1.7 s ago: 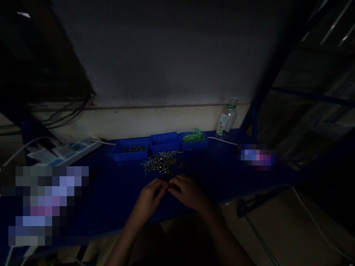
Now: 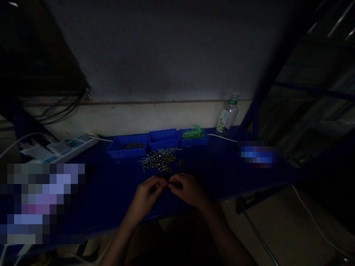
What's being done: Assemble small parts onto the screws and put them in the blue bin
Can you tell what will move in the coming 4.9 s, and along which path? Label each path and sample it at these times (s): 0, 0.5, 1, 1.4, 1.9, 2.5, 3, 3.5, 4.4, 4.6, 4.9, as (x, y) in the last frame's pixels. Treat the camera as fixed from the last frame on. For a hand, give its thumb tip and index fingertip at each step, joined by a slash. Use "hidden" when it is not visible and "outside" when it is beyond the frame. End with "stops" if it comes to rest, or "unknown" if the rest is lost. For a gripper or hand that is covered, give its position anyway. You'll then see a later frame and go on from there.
metal screw with small parts: (168, 184) (166, 182) (168, 182) (168, 182) (167, 183) (167, 183) (168, 183) (168, 185) (148, 169) (132, 147) hidden
left hand: (166, 185)/(168, 186) (165, 184)/(167, 185) (167, 186)/(169, 186) (168, 186)/(170, 188) (165, 185)/(167, 187) (164, 187)/(166, 189) (166, 188)/(169, 189) (165, 188)/(168, 190) (150, 170)/(150, 171) (133, 145)/(130, 146) (151, 163)/(151, 162)
right hand: (170, 186)/(170, 185) (168, 186)/(167, 184) (169, 185)/(166, 182) (168, 185)/(165, 183) (169, 185)/(168, 182) (170, 184)/(168, 182) (169, 186)/(167, 183) (170, 189)/(169, 186) (177, 174)/(176, 170) (174, 176)/(173, 170) (175, 175)/(174, 175)

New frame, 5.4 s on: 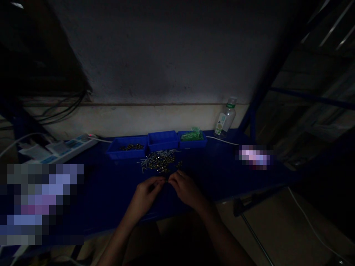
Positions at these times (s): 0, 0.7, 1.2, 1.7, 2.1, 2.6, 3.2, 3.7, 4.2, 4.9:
left hand: (164, 183)/(166, 180) (165, 186)/(168, 181) (166, 187)/(167, 186) (166, 186)/(167, 185) (164, 188)/(165, 187) (165, 192)/(167, 190) (165, 187)/(169, 187) stops
right hand: (171, 181)/(169, 183) (170, 182)/(169, 183) (170, 183)/(168, 185) (170, 183)/(168, 185) (167, 185)/(167, 187) (166, 190)/(168, 191) (170, 185)/(168, 184) (168, 185)/(167, 182) stops

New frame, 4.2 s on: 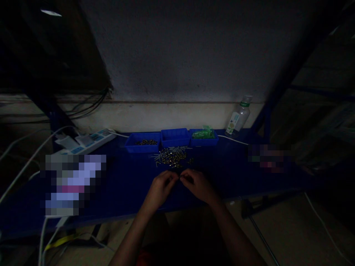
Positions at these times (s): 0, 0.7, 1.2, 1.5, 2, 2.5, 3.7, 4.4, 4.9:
left hand: (177, 178)/(179, 180) (179, 179)/(181, 181) (179, 181)/(182, 183) (178, 179)/(183, 179) (178, 179)/(181, 178) (179, 180)/(182, 181) (173, 166)/(173, 169) (179, 178)/(181, 179) (178, 177)/(179, 180)

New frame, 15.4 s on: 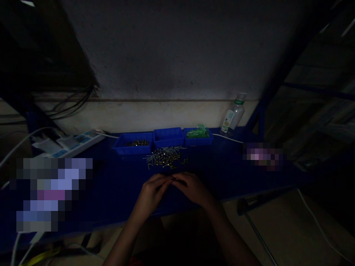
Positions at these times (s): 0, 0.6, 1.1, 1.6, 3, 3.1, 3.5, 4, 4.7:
metal screw with small parts: (172, 179) (172, 180) (169, 175) (138, 144) hidden hidden hidden hidden hidden
left hand: (170, 183)/(175, 181) (171, 183)/(174, 182) (167, 180)/(170, 180) (138, 144)/(135, 141) (169, 184)/(171, 183) (169, 182)/(170, 178) (170, 183)/(172, 182) (168, 184)/(168, 185) (170, 183)/(173, 182)

